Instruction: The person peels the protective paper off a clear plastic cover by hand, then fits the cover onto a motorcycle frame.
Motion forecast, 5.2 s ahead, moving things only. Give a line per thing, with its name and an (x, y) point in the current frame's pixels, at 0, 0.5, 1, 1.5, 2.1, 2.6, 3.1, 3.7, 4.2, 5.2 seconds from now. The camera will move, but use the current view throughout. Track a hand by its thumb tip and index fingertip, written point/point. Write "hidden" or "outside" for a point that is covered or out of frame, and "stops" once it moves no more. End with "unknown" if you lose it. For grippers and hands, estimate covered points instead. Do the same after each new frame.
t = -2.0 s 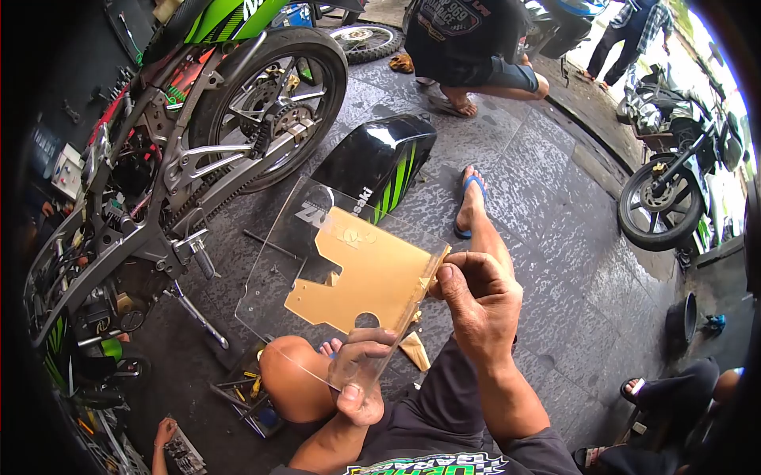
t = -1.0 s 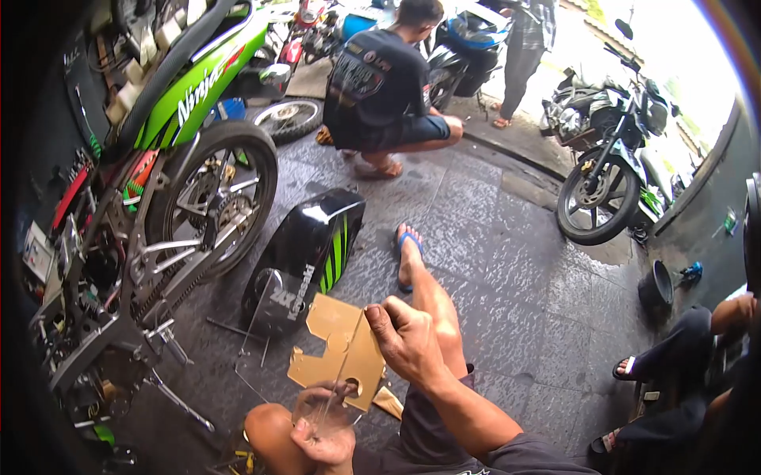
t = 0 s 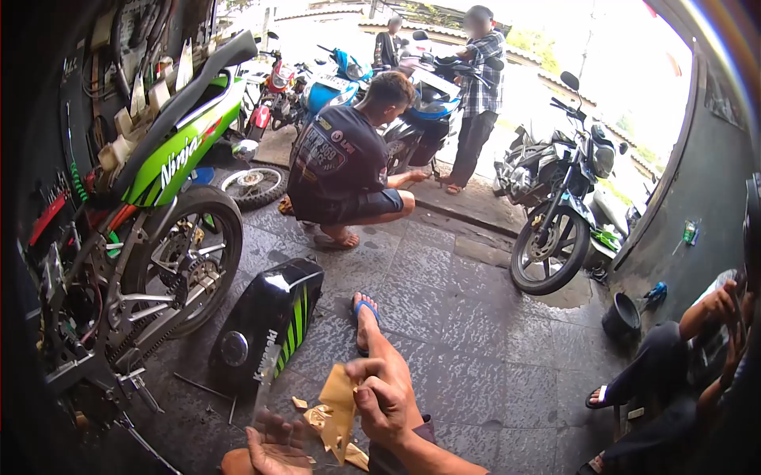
clear plastic cover: (297, 401) (273, 395) (222, 386) (255, 392) (286, 327) (278, 294) (325, 213) (388, 255) (338, 313) (273, 385)
tan protective paper piece: (339, 406) (325, 391) (431, 398) (384, 412) (389, 439) hidden hidden hidden hidden hidden
large tan protective paper sheet: hidden hidden hidden hidden (324, 347) (297, 311) (366, 237) (417, 285) (356, 336) (308, 427)
left hand: (249, 429)/(268, 416) (222, 428)/(234, 406) (182, 436)/(188, 410) (206, 427)/(218, 407) (217, 315)/(247, 315) (230, 280)/(253, 290) (262, 188)/(291, 218) (327, 215)/(356, 237) (275, 297)/(309, 305) (221, 410)/(271, 366)
right hand: (360, 378)/(354, 387) (385, 386)/(365, 400) (476, 354)/(464, 373) (378, 417)/(375, 395) (384, 340)/(381, 330) (369, 399)/(374, 396) (402, 398)/(404, 400) (381, 407)/(379, 411) (406, 327)/(415, 320) (339, 356)/(326, 364)

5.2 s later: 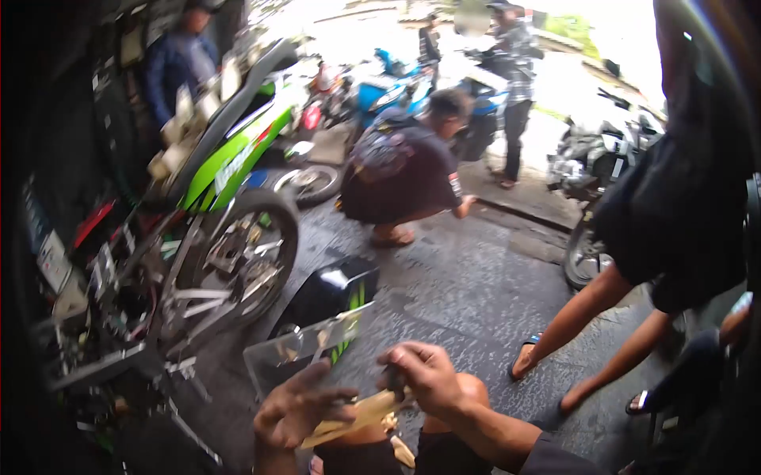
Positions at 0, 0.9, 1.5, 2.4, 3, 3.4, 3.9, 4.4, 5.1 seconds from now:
clear plastic cover: (327, 378) (332, 339) (355, 356) (358, 363) (369, 357) (374, 361) (372, 351) (369, 346) (366, 362)
large tan protective paper sheet: (357, 418) (333, 365) (354, 376) (360, 382) (368, 374) (385, 371) (390, 368) (384, 369) (391, 392)
angular tan protective paper piece: hidden hidden hidden hidden hidden hidden hidden (326, 362) (311, 389)
left hand: (274, 400)/(326, 360) (273, 333)/(311, 336) (297, 346)/(308, 346) (304, 357)/(299, 357) (328, 354)/(311, 336) (341, 357)/(337, 356) (364, 372)/(358, 370) (383, 389)/(367, 376) (378, 371)/(381, 362)
right hand: (392, 351)/(380, 359) (394, 310)/(387, 308) (394, 354)/(390, 338) (392, 374)/(389, 358) (396, 352)/(393, 336) (402, 343)/(399, 329) (402, 336)/(399, 325) (415, 327)/(405, 321) (416, 322)/(369, 341)

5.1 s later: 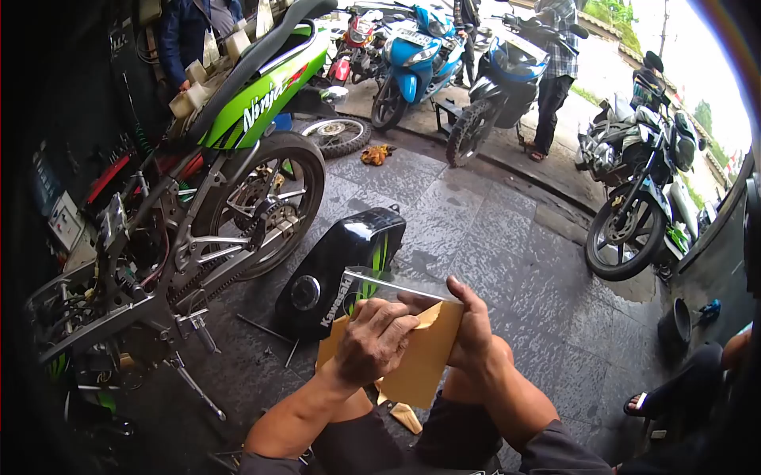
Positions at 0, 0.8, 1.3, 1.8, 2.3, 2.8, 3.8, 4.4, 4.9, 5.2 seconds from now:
clear plastic cover: (396, 318) (433, 281) (443, 265) (457, 259) (450, 278) (443, 298) (455, 290) (450, 292) (469, 280) (469, 276)
large tan protective paper sheet: (422, 354) (424, 362) (387, 380) (394, 391) (410, 396) (410, 396) hidden hidden hidden hidden
angular tan protective paper piece: (333, 344) (381, 289) (392, 267) (406, 256) (403, 281) (399, 314) (374, 322) (336, 345) hidden hidden
small tan protective paper strip: hidden hidden hidden hidden hidden hidden (429, 304) (425, 309) (441, 293) (430, 302)
left hand: (408, 330)/(414, 319) (399, 390)/(400, 382) (336, 388)/(346, 392) (344, 415)/(346, 417) (408, 339)/(401, 305) (389, 294)/(387, 288) (366, 329)/(361, 322) (299, 338)/(297, 332) (415, 318)/(411, 297) (421, 293)/(416, 280)
right hand: (453, 279)/(401, 295) (496, 265)/(459, 254) (512, 262)/(479, 247) (523, 261)/(493, 241) (534, 272)/(492, 255) (520, 286)/(468, 276) (527, 279)/(489, 267) (534, 282)/(491, 269) (550, 284)/(513, 265) (549, 297)/(509, 274)

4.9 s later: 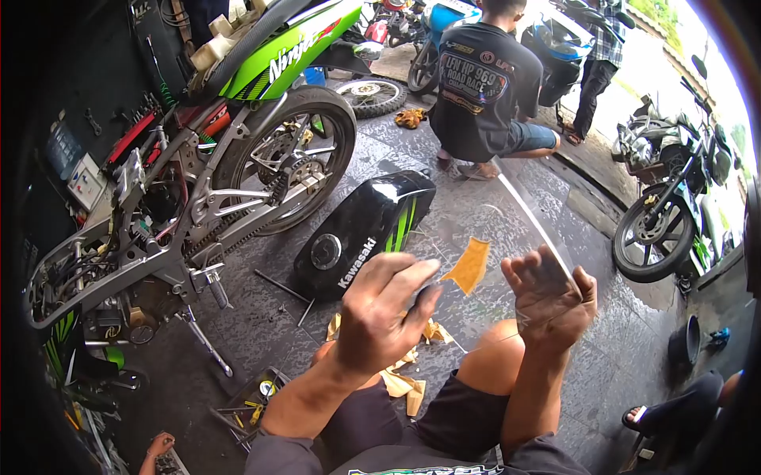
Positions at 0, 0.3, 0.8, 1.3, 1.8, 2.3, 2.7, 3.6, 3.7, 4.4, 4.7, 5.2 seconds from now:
clear plastic cover: (499, 255) (501, 250) (500, 250) (498, 249) (486, 248) (492, 247) (491, 252) (522, 240) (516, 240) (452, 255) (442, 246) (361, 259)
small tan protective paper strip: (467, 266) (455, 274) (448, 277) (441, 277) (440, 266) (440, 270) (440, 283) (398, 327) (394, 331) hidden hidden hidden
left hand: (437, 290)/(436, 266) (447, 263)/(443, 248) (441, 271)/(438, 267) (431, 265)/(430, 257) (440, 258)/(435, 252) (436, 261)/(430, 250) (434, 281)/(428, 279) (417, 328)/(411, 311) (416, 325)/(409, 313) (370, 308)/(403, 279) (343, 274)/(380, 276) (308, 272)/(339, 294)
right hand: (583, 273)/(549, 246) (582, 288)/(544, 255) (578, 300)/(538, 267) (564, 312)/(522, 272) (557, 298)/(530, 263) (562, 301)/(525, 269) (560, 308)/(522, 280) (604, 290)/(595, 269) (602, 290)/(592, 269) (578, 294)/(553, 287) (515, 325)/(446, 295) (516, 279)/(422, 249)

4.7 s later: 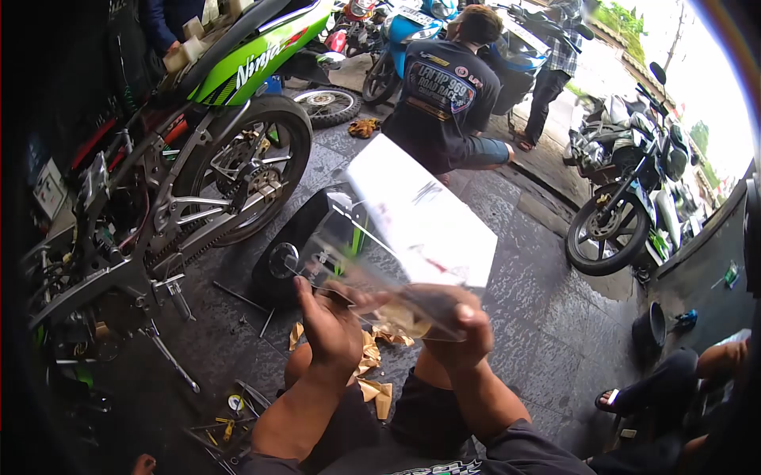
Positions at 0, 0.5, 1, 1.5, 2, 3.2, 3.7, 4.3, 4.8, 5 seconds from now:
clear plastic cover: (402, 243) (323, 262) (318, 272) (388, 257) (369, 295) (357, 296) stops
left hand: (308, 276)/(342, 276) (272, 277)/(303, 297) (278, 278)/(310, 299) (259, 253)/(262, 236) (288, 248)/(306, 268) (278, 256)/(303, 276) stops
right hand: (477, 310)/(409, 288) (474, 265)/(385, 245) (458, 288)/(393, 262) (413, 300)/(397, 275) (381, 335)/(360, 318) (359, 338)/(350, 329) (356, 338)/(350, 332) (365, 337)/(356, 332) (353, 336)/(351, 331) (353, 337)/(349, 330)

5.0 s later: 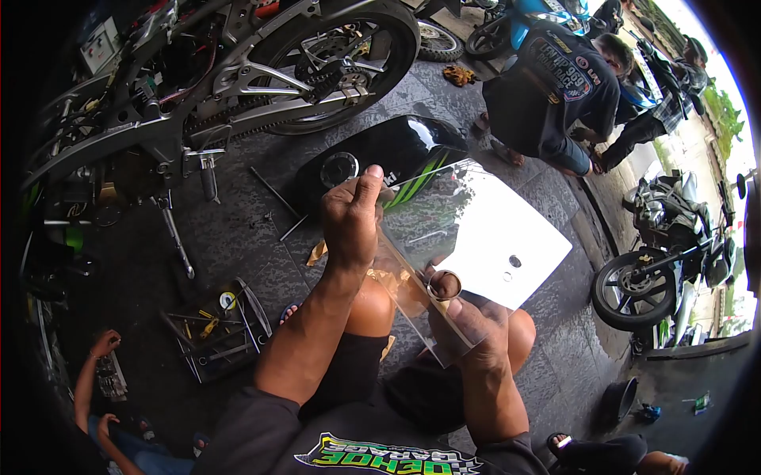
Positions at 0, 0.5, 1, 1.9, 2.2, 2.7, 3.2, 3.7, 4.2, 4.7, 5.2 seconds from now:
clear plastic cover: (464, 254) (464, 256) (464, 256) (463, 258) (464, 258) (464, 258) (463, 261) (453, 235) (405, 201) (380, 91) hidden
right hand: (452, 306)/(441, 292) (453, 309)/(436, 295) (458, 309)/(442, 289) (448, 309)/(434, 302) (453, 310)/(441, 308) (452, 307)/(438, 299) (444, 306)/(433, 304) (515, 301)/(489, 316) (505, 262)/(514, 244) (414, 75)/(433, 114) unknown

